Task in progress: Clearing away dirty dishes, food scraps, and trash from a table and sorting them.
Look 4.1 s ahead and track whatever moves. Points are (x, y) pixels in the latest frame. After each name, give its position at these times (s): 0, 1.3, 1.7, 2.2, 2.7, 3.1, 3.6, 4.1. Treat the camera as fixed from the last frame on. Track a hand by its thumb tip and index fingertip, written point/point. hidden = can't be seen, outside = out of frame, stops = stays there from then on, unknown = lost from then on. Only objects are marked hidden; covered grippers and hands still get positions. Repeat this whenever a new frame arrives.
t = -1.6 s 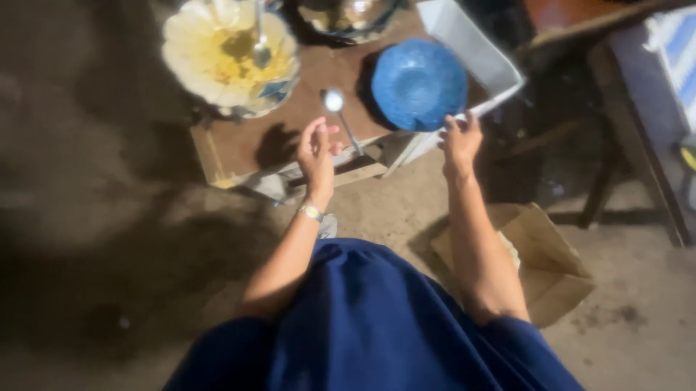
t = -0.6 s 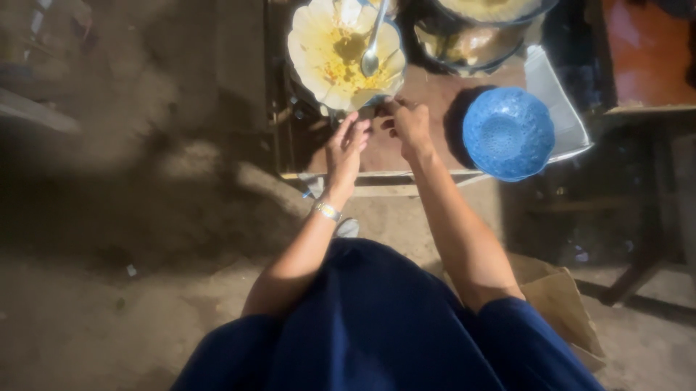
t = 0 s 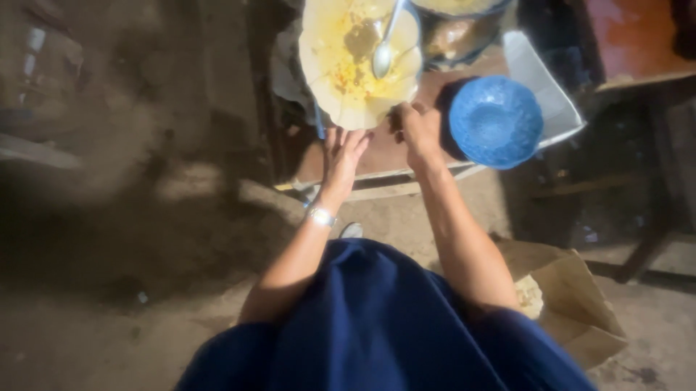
blue plastic basket plate: (413, 54) (456, 218) (416, 194) (404, 160) (455, 200) (503, 245) (530, 304) (552, 301)
paper liner with yellow food scraps: (360, 60) (470, 168) (402, 137) (380, 114) (452, 149) (528, 199) (591, 289) (585, 315)
metal spoon: (387, 41) (522, 164) (511, 140) (477, 138) (446, 137) (423, 135) stops
left hand: (355, 127)/(349, 111) (418, 177)/(422, 161) (376, 189)/(375, 175) (352, 151)/(339, 141) (410, 169)/(408, 160) (476, 210)/(476, 199) (533, 281)/(533, 255) (527, 282)/(521, 252)
right hand: (401, 105)/(393, 111) (588, 159)/(582, 159) (539, 174)/(533, 175) (442, 159)/(435, 155) (482, 185)/(474, 174) (522, 253)/(529, 230) (560, 319)/(556, 308) (550, 334)/(544, 320)

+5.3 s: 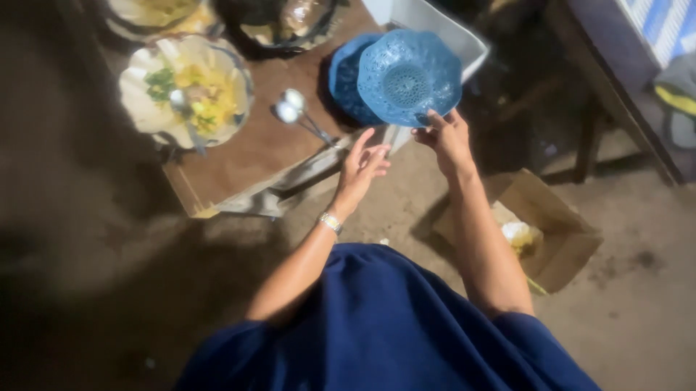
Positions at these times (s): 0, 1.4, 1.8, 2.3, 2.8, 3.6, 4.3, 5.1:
blue plastic basket plate: (409, 78) (372, 75) stops
paper liner with sauce stains: hidden outside outside outside outside (396, 105) (416, 166) (417, 185)
pink plastic basket plate: hidden hidden hidden hidden hidden (336, 146) (369, 161) (366, 173)
metal spoon: hidden outside outside outside outside (383, 68) (432, 136) (382, 112)
left hand: (382, 153)/(374, 131) (258, 136)/(258, 121) (261, 97)/(259, 81) (243, 34)/(241, 29) (188, 33)/(181, 23) (328, 123)/(338, 120) (376, 161)/(386, 155) (368, 174)/(377, 174)
right hand: (430, 111)/(427, 102) outside (331, 6)/(320, 11) (339, 18)/(330, 28) outside (454, 112)/(435, 104) (460, 146)/(455, 128) (400, 141)/(404, 132)

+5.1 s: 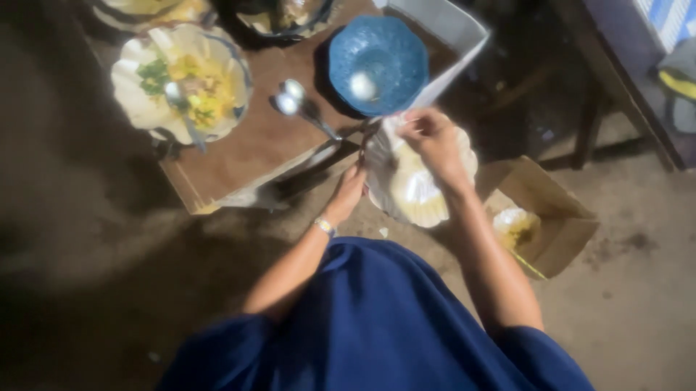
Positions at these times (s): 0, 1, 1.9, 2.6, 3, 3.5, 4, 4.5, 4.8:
blue plastic basket plate: (378, 65) (378, 65) (378, 65) (378, 65) (378, 65) (378, 65) (387, 49) (377, 80) (371, 73)
paper liner with sauce stains: (416, 174) (406, 172) (512, 219) stops
pink plastic basket plate: (367, 163) (354, 152) (496, 236) (487, 162) (399, 76) (478, 64) (462, 86) (396, 36) (409, 90)
metal spoon: (383, 101) (307, 108) hidden hidden hidden hidden hidden hidden hidden
left hand: (368, 164)/(377, 164) (357, 172)/(366, 169) (472, 207)/(462, 189) (424, 192)/(426, 181) (367, 156)/(367, 143) (364, 109)/(343, 103) (360, 89)/(353, 76) (354, 109)/(346, 99) (340, 95)/(313, 90)
right hand: (402, 131)/(405, 121) (477, 157)/(481, 146) (507, 260)/(505, 254) (503, 197)/(501, 190) (432, 107)/(429, 97) (485, 111)/(491, 106) (469, 125)/(475, 121) (409, 122)/(402, 106) (431, 90)/(443, 76)

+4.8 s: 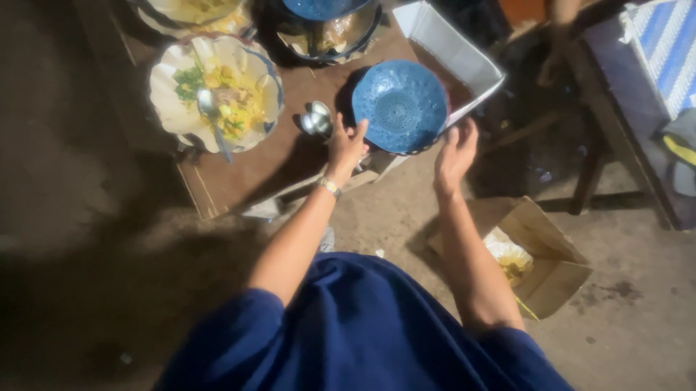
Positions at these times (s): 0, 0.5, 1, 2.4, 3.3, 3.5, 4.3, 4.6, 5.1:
metal spoon: (320, 125) (320, 125) (320, 125) (320, 125) (327, 129) (326, 125) (324, 125) (315, 145) (308, 148)
blue plastic basket plate: (324, 7) outside outside (376, 106) stops
small black bowl: hidden hidden outside outside (292, 175) (288, 177) (282, 170) (303, 145) (302, 131)
metal spoon: hidden outside outside outside (280, 192) (275, 199) (269, 193) (293, 168) (299, 158)
left hand: (367, 123)/(338, 113) (334, 127)/(332, 116) (325, 124)/(324, 113) (277, 134)/(278, 119) (291, 201)/(289, 193) (287, 203)/(288, 196) (284, 194)/(281, 185) (306, 168)/(302, 160) (299, 161)/(288, 157)
right hand: (454, 129)/(467, 117) (356, 1)/(350, 21) (435, 59)/(428, 69) (310, 20)/(302, 18) (336, 144)/(343, 125) (342, 149)/(341, 129) (331, 134)/(337, 129) (329, 154)/(328, 145) (338, 128)/(336, 126)

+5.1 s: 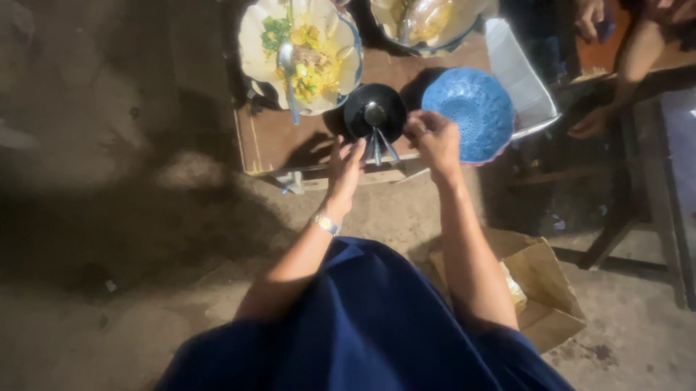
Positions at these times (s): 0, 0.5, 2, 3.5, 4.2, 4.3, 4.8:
paper liner with greens and leftovers: (299, 54) (299, 54) (393, 97) (356, 54) (312, 47) (334, 55) (484, 153)
blue plastic basket plate: (358, 46) (358, 46) (443, 148) hidden (369, 7) (402, 29) (568, 176)
metal spoon: (289, 78) (289, 78) (380, 132) (446, 79) (369, 126) hidden hidden
left hand: (362, 141)/(347, 134) (317, 137)/(313, 128) (349, 136)/(359, 126) (345, 107)/(346, 92) (300, 108)/(306, 104) (318, 114)/(326, 112) (472, 191)/(480, 193)
right hand: (412, 120)/(409, 117) (388, 128)/(386, 125) (458, 119)/(454, 112) (468, 116)/(457, 117) (392, 123)/(393, 111) (412, 131)/(411, 122) (494, 227)/(525, 208)

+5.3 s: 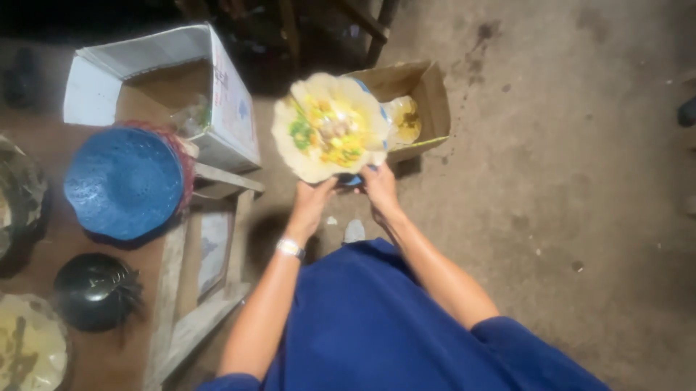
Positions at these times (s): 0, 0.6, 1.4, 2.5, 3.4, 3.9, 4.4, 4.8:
paper liner with greens and leftovers: (329, 127) (394, 113) (383, 124) (383, 124) hidden hidden hidden hidden
blue plastic basket plate: (350, 177) (383, 137) (262, 125) (126, 174) stops
pink basket plate with stained paper liner: (24, 345) (24, 345) (24, 345) (24, 345) (4, 350) outside (8, 326) (40, 304)
metal spoon: (12, 388) (12, 388) (12, 388) (12, 388) (18, 373) outside (17, 350) (58, 322)
left hand: (334, 179)/(336, 167) (346, 192)/(327, 174) (244, 221)/(231, 210) outside outside outside outside/(1, 390) (61, 372)/(55, 359)
right hand: (359, 164)/(356, 157) (401, 146)/(394, 149) (295, 146)/(290, 144) (33, 295)/(28, 288) outside/(9, 281) outside (7, 264)/outside (45, 311)/(24, 312)

